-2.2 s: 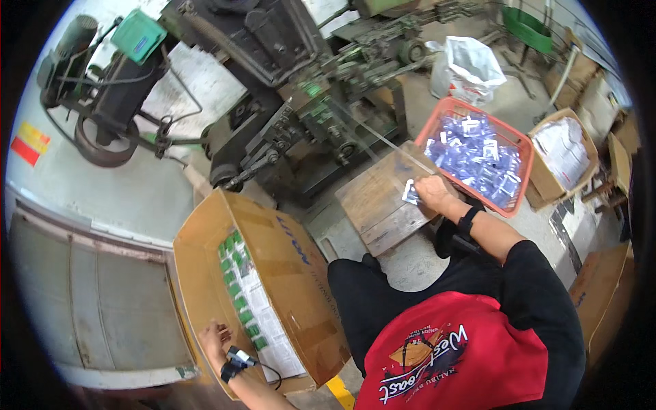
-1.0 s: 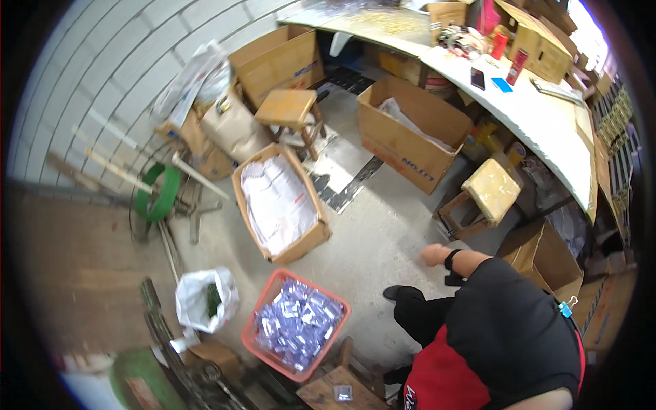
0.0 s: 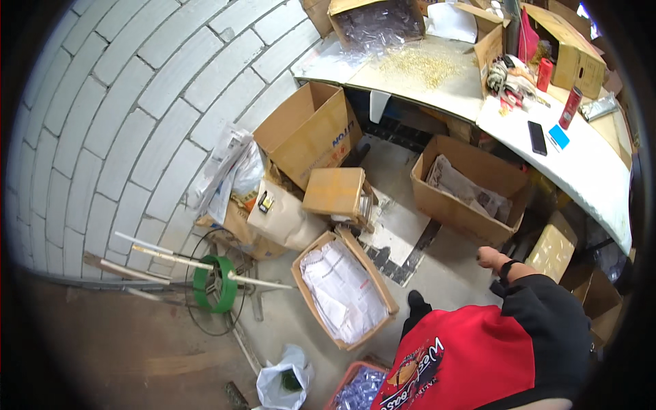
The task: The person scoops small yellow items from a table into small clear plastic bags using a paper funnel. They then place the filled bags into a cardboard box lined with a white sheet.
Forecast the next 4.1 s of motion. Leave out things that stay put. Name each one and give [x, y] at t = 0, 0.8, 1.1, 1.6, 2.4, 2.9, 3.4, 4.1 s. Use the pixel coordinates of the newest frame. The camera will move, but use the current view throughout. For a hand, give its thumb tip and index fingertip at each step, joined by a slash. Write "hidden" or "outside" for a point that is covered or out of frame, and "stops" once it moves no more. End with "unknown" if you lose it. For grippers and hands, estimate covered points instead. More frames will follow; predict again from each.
small clear plastic pack: hidden hidden hidden hidden hidden [322, 69] [357, 120] [371, 143]
left hand: [347, 381]/[351, 380] [321, 242]/[324, 247] [317, 212]/[320, 219] [311, 107]/[312, 111] [330, 72]/[327, 68] [318, 63]/[325, 67] [350, 107]/[362, 116] [371, 129]/[377, 138]
right hand: [479, 261]/[479, 261] [443, 164]/[443, 166] [423, 115]/[418, 110] [433, 107]/[431, 96] [442, 106]/[442, 96] [441, 97]/[439, 84] [366, 112]/[369, 111] [399, 84]/[410, 78]

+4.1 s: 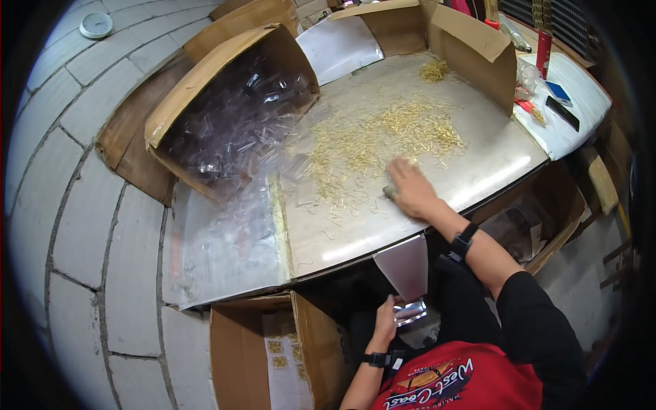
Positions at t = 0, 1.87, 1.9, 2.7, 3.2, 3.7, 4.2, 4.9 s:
small clear plastic pack: [410, 312] [417, 306] [418, 306] [416, 307] [414, 306] [415, 311] [392, 324] [391, 323]
left hand: [390, 295]/[406, 297] [400, 290]/[415, 287] [399, 290]/[415, 287] [401, 298]/[412, 292] [395, 295]/[408, 291] [399, 300]/[412, 296] [372, 307]/[387, 300] [372, 313]/[388, 311]
right hand: [386, 189]/[392, 163] [442, 280]/[429, 268] [446, 280]/[434, 270] [405, 248]/[399, 239] [409, 269]/[399, 257] [445, 292]/[434, 282] [405, 337]/[389, 320] [377, 236]/[371, 215]

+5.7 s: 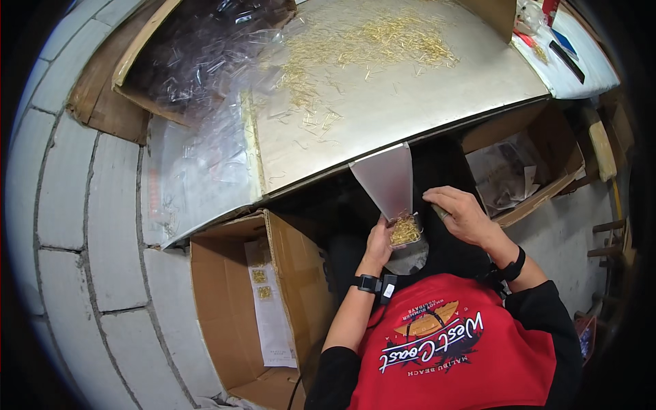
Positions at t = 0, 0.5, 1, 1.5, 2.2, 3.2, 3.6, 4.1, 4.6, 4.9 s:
small clear plastic pack: [404, 231] [395, 250] [394, 245] [393, 253] [393, 242] [351, 257] [229, 277] [259, 313] [267, 310] [267, 310]
left hand: [383, 212]/[402, 212] [369, 225]/[388, 223] [372, 226]/[386, 221] [371, 229]/[386, 224] [370, 230]/[376, 221] [349, 249]/[352, 219] [222, 264]/[237, 249] [268, 317]/[270, 315] [278, 325]/[277, 322] [220, 265]/[221, 262]
right hand: [441, 211]/[427, 197] [405, 240]/[390, 224] [410, 242]/[399, 214] [406, 243]/[388, 229] [404, 224]/[405, 228] [379, 256]/[358, 228] [387, 215]/[361, 195] [397, 228]/[372, 216] [370, 236]/[355, 227] [320, 195]/[308, 181]

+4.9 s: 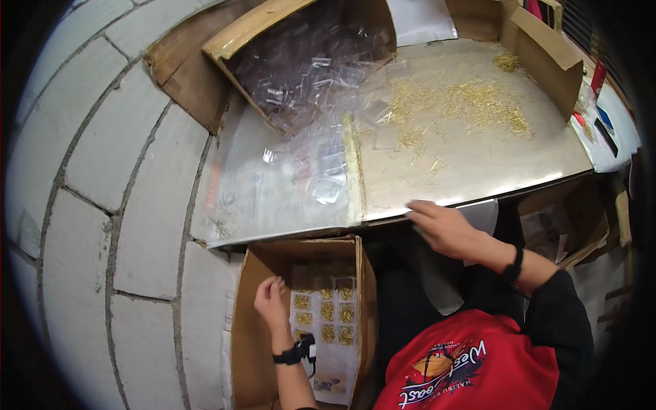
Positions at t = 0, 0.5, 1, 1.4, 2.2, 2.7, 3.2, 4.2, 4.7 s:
small clear plastic pack: hidden [313, 180] [418, 247] [455, 281] [459, 277] [465, 277] [466, 272] [460, 289] [462, 290]
left hand: [277, 283]/[276, 279] [314, 190]/[306, 194] [410, 258]/[401, 242] [443, 262]/[452, 265] [445, 257]/[456, 256] [451, 259]/[463, 260] [452, 259]/[462, 257] [446, 267]/[459, 273] [447, 264]/[463, 271]
right hand: [418, 232]/[410, 217] [432, 143]/[427, 125] [487, 161]/[483, 145] [451, 175]/[450, 154] [456, 187]/[458, 164] [480, 190]/[474, 171] [478, 216]/[473, 197] [466, 270]/[461, 263] [457, 268]/[452, 268]

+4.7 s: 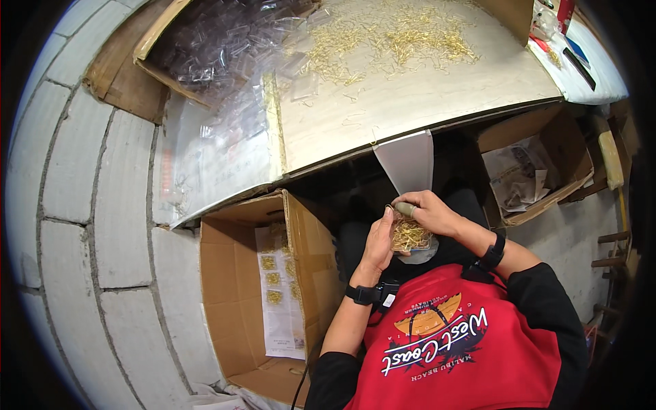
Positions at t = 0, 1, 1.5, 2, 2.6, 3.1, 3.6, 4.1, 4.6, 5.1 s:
small clear plastic pack: [409, 235] [397, 228] [394, 225] [405, 229] [398, 231] [392, 232] [393, 228] [399, 229] [410, 228] [421, 223]
left hand: [386, 208]/[408, 214] [383, 215]/[394, 208] [375, 210]/[388, 207] [389, 217]/[400, 211] [382, 214]/[394, 206] [376, 216]/[389, 210] [385, 221]/[387, 217] [395, 219]/[397, 216] [396, 213]/[407, 214] [406, 207]/[418, 208]
right hand: [398, 211]/[394, 212] [409, 226]/[399, 211] [405, 236]/[391, 219] [405, 208]/[405, 203] [401, 231]/[384, 206] [402, 226]/[382, 208] [354, 114]/[352, 96] [377, 109]/[368, 92] [384, 108]/[374, 92] [366, 114]/[357, 97]

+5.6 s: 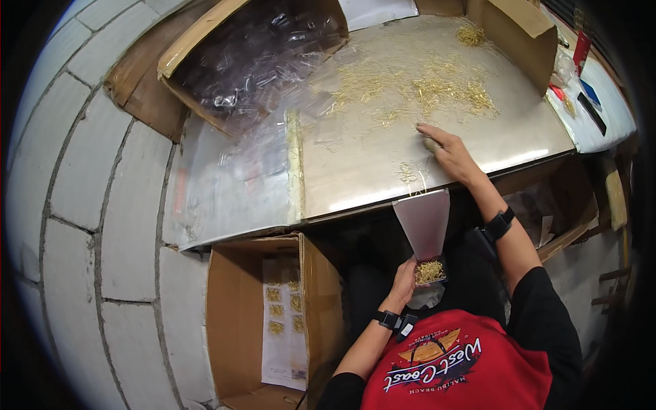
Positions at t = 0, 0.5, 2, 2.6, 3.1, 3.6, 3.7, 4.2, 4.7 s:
small clear plastic pack: [429, 272] [428, 271] [420, 287] [425, 283] [425, 283] [422, 278] [415, 276] [410, 275] [408, 281]
left hand: [415, 255]/[427, 256] [415, 253]/[428, 255] [403, 258]/[423, 264] [412, 265]/[422, 262] [417, 270]/[423, 264] [407, 264]/[418, 259] [399, 261]/[413, 257] [392, 263]/[402, 255] [392, 263]/[411, 259]
right hand: [425, 143]/[419, 129] [415, 160]/[408, 144] [427, 275]/[418, 271] [430, 263]/[425, 258] [424, 263]/[420, 263] [427, 260]/[423, 260] [426, 267]/[422, 265] [421, 295]/[413, 287] [414, 278]/[411, 270]

